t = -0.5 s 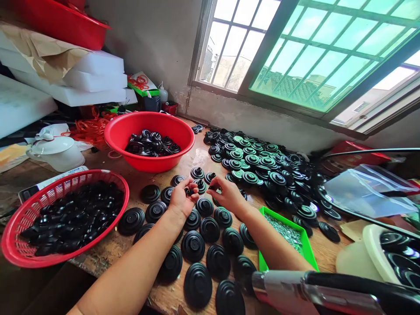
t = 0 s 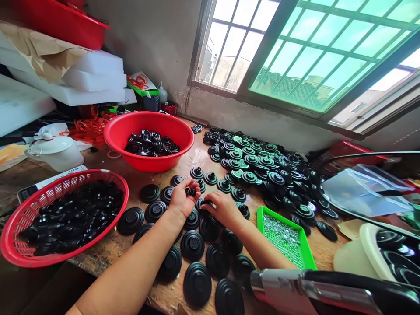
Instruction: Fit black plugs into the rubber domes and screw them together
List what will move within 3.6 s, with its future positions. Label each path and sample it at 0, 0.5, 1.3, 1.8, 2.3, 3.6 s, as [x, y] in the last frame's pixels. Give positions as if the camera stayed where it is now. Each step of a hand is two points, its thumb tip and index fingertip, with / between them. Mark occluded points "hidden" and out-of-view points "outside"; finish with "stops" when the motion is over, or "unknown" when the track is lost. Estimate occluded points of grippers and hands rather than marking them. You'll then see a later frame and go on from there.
handful of black plugs: [190, 192] [191, 192] [201, 201] [200, 200] [200, 201] hidden
small black plug: hidden hidden [213, 196] [226, 213] [221, 212] [222, 213]
left hand: [191, 179]/[192, 180] [192, 180]/[193, 180] [211, 195]/[211, 186] [209, 196]/[210, 186] [209, 197]/[210, 187] [221, 193]/[220, 190]
right hand: [202, 206]/[204, 202] [198, 202]/[206, 199] [216, 197]/[214, 195] [226, 217]/[223, 211] [221, 213]/[225, 214] [228, 209]/[225, 203]

